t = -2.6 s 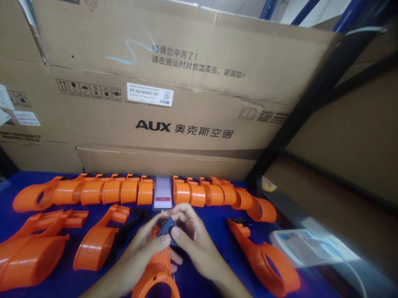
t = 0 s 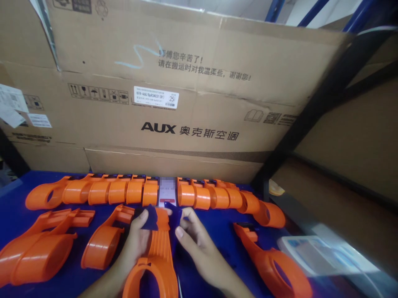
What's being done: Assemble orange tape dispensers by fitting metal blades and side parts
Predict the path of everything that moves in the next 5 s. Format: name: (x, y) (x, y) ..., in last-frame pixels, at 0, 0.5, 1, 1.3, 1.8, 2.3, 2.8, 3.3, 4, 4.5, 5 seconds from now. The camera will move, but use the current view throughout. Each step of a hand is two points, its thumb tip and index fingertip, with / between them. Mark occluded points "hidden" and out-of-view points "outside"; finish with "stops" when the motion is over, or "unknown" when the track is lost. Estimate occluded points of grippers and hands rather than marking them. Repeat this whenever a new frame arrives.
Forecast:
orange tape dispenser body: (160, 261) (161, 252) (178, 244) (180, 242) (171, 238) (166, 215) (166, 214) (183, 230) (174, 228) (82, 191) (13, 201)
small blue side cap: (154, 222) (151, 213) (158, 218) (159, 218) (150, 228) (165, 219) (178, 210) (191, 202) (184, 187) (117, 161) hidden
curved blue plastic cover: (176, 225) (181, 214) (182, 215) (182, 216) (183, 229) (172, 232) (172, 232) (199, 215) (181, 205) (106, 179) hidden
right hand: (176, 227)/(179, 225) (188, 217)/(189, 207) (191, 221)/(189, 211) (188, 220)/(187, 210) (181, 242)/(182, 209) (181, 241)/(178, 218) (179, 243)/(176, 215) (202, 220)/(193, 200) (197, 216)/(187, 202) (208, 213)/(179, 210) (207, 216)/(176, 216)

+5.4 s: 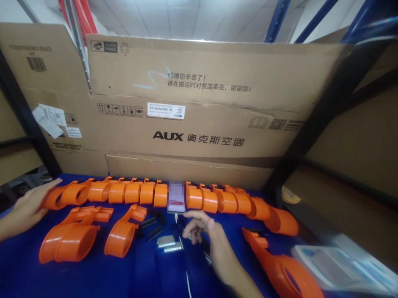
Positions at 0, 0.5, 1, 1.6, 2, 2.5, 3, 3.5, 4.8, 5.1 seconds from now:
orange tape dispenser body: (124, 232) (124, 232) (123, 239) (160, 232) (164, 234) (192, 238) (184, 250) (162, 232) (175, 246) (174, 245)
left hand: (52, 196)/(63, 180) (103, 249)/(123, 222) (110, 249)/(135, 223) (154, 248)/(160, 226) (157, 253)/(163, 228) (176, 262)/(186, 227) (184, 227)/(184, 204) (162, 204)/(158, 193) (172, 218)/(168, 200) (173, 217)/(167, 199)
right hand: (208, 216)/(185, 218) (208, 218)/(184, 220) (209, 220)/(185, 221) (192, 222)/(184, 220) (193, 216)/(188, 210) (205, 204)/(201, 202) (196, 208)/(191, 209) (179, 241)/(179, 243) (200, 209)/(199, 206) (202, 208)/(199, 204)

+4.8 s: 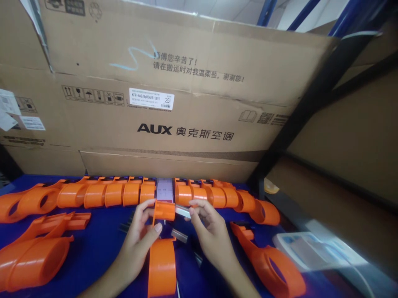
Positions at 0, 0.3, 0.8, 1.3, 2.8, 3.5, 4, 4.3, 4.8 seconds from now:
orange tape dispenser body: (162, 252) (162, 251) (161, 252) (165, 255) (144, 242) (148, 249) (151, 251) (150, 252) (167, 256)
metal blade: (183, 212) (185, 207) (184, 207) (180, 206) (153, 194) (159, 197) (162, 199) (161, 198) (165, 205)
left hand: (160, 220)/(155, 199) (161, 219)/(155, 198) (160, 218)/(156, 199) (163, 221)/(157, 202) (144, 205)/(143, 195) (149, 210)/(146, 196) (152, 212)/(149, 197) (151, 212)/(148, 197) (165, 226)/(159, 202)
right hand: (190, 208)/(189, 205) (192, 207)/(189, 202) (191, 208)/(187, 204) (188, 209)/(186, 203) (171, 240)/(169, 234) (159, 244)/(154, 235) (157, 245)/(154, 235) (164, 231)/(159, 231) (184, 216)/(178, 204)

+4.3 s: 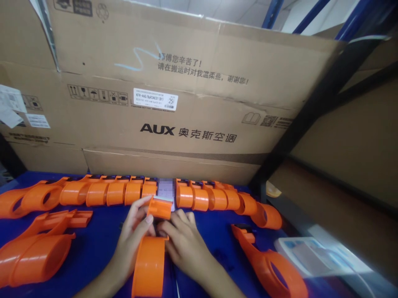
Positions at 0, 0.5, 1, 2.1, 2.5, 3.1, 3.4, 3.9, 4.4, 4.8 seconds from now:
orange tape dispenser body: (150, 252) (167, 257) (167, 261) (147, 255) (145, 252) (149, 259) (151, 264) (154, 263) (155, 264) (158, 265)
metal blade: (162, 199) (166, 206) hidden hidden hidden hidden hidden hidden hidden hidden
black plastic blade guard: hidden (181, 210) (172, 215) (156, 207) (155, 205) (157, 208) (160, 212) (161, 213) (161, 214) (162, 216)
small blue side cap: hidden hidden hidden hidden hidden hidden (182, 214) (178, 217) (177, 221) (176, 223)
left hand: (152, 212)/(149, 197) (167, 226)/(161, 202) (168, 233)/(166, 207) (156, 212)/(152, 202) (155, 212)/(152, 203) (159, 216)/(155, 204) (162, 218)/(157, 207) (163, 218)/(158, 208) stops
right hand: (165, 232)/(160, 232) (186, 217)/(180, 205) (179, 224)/(172, 209) (173, 239)/(167, 227) (175, 237)/(173, 233) (182, 217)/(184, 211) (179, 216)/(178, 207) (181, 214)/(180, 217) (177, 223)/(181, 229) (177, 228)/(180, 237)

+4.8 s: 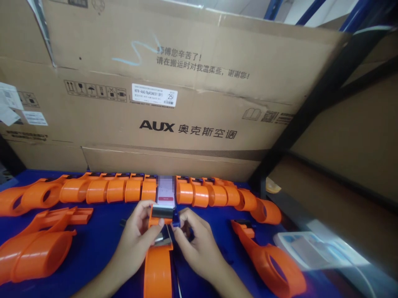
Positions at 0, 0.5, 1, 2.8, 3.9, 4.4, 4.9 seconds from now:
orange tape dispenser body: (159, 260) (160, 259) (160, 260) (137, 249) (147, 258) (162, 260) (161, 251)
small blue side cap: (176, 219) (174, 224) hidden (132, 199) (147, 210) (159, 216) (153, 208)
curved blue plastic cover: hidden hidden hidden hidden (187, 241) (186, 236) (179, 224)
left hand: (165, 217)/(160, 206) (166, 221)/(161, 208) (165, 216)/(159, 199) (135, 193)/(151, 203) (148, 201)/(167, 214) (157, 209)/(172, 212) (153, 203)/(172, 208)
right hand: (177, 224)/(180, 232) (175, 225)/(180, 235) (187, 215)/(184, 213) (193, 241)/(187, 238) (198, 216)/(196, 217) (188, 211)/(189, 207) (183, 211)/(183, 214)

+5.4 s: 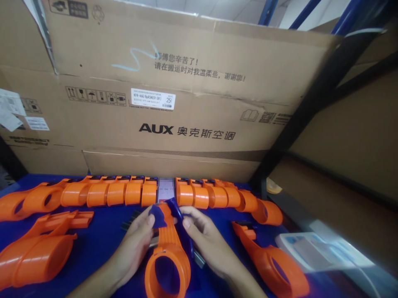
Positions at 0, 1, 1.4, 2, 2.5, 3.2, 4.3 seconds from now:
orange tape dispenser body: (168, 255) (180, 235) (180, 234) (156, 214) (161, 213) (168, 223) (164, 238)
curved blue plastic cover: (180, 220) (183, 214) (184, 215) (177, 224) (174, 228) (182, 220) hidden
left hand: (157, 213)/(166, 204) (161, 216)/(158, 199) (160, 218)/(157, 198) (155, 212)/(153, 194) (159, 218)/(149, 205) (145, 211)/(149, 195) unknown
right hand: (180, 217)/(176, 211) (186, 218)/(182, 207) (186, 219)/(183, 203) (176, 235)/(177, 204) (174, 240)/(172, 212) (182, 230)/(181, 200) (180, 247)/(169, 231)

